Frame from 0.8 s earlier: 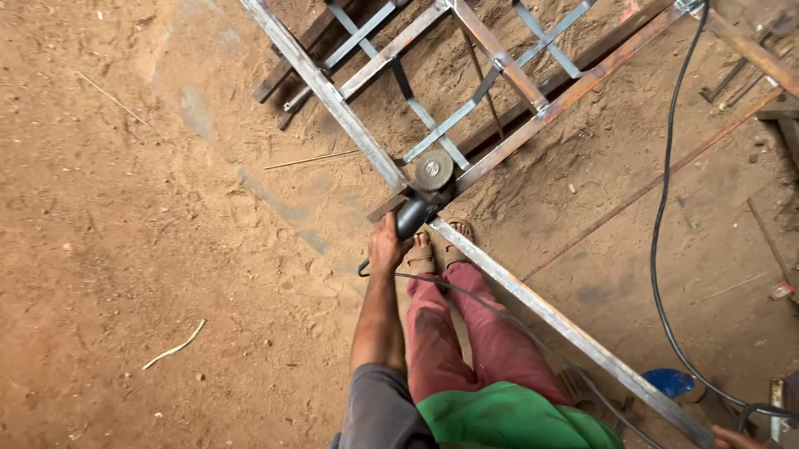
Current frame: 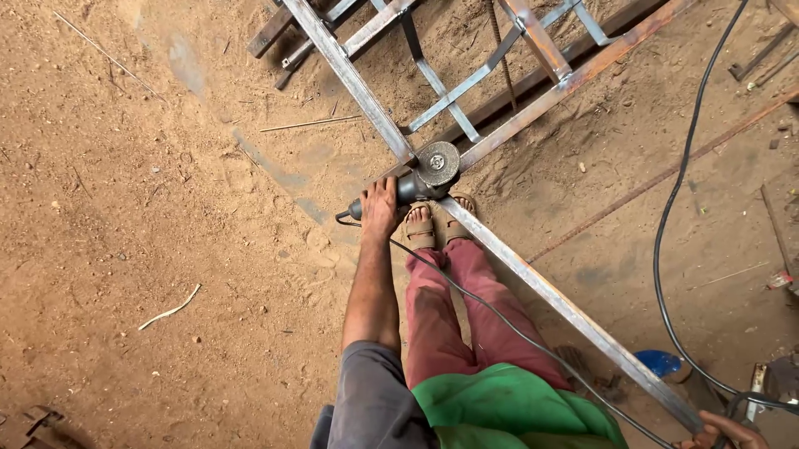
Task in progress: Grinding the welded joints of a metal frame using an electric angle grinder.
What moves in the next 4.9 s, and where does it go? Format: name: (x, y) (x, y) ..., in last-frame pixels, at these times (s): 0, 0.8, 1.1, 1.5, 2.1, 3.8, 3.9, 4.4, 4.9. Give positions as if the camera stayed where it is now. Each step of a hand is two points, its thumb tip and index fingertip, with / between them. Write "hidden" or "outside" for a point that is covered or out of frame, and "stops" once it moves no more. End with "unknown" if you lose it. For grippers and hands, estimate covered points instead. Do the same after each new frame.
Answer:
black angle grinder: (412, 186) (437, 165) (441, 165) (442, 161) (443, 155) (454, 80) (456, 79) (539, 216) outside
black power cord: (657, 268) (662, 262) (656, 260) (656, 261) (657, 264) hidden hidden hidden outside
left hand: (405, 209)/(392, 181) (435, 201)/(410, 177) (439, 215)/(408, 175) (443, 211)/(411, 176) (451, 195)/(419, 182) (456, 108)/(434, 115) (459, 107)/(435, 112) (559, 340)/(530, 260) outside
right hand: (716, 430)/(700, 402) (748, 418)/(719, 401) (708, 433)/(713, 406) (697, 435)/(703, 409) (679, 438)/(690, 414) unknown

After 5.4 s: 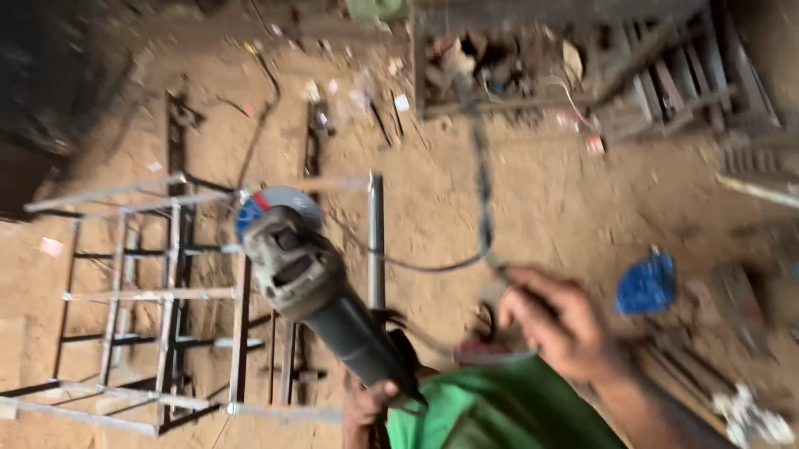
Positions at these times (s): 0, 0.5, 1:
black angle grinder: (327, 303) (335, 77) outside
black power cord: (474, 258) (572, 151) (524, 84)
left hand: (393, 381)/(387, 364) (386, 164)/(344, 125) outside
right hand: (516, 299)/(497, 276) (584, 187)/(564, 175) (522, 110)/(513, 113)

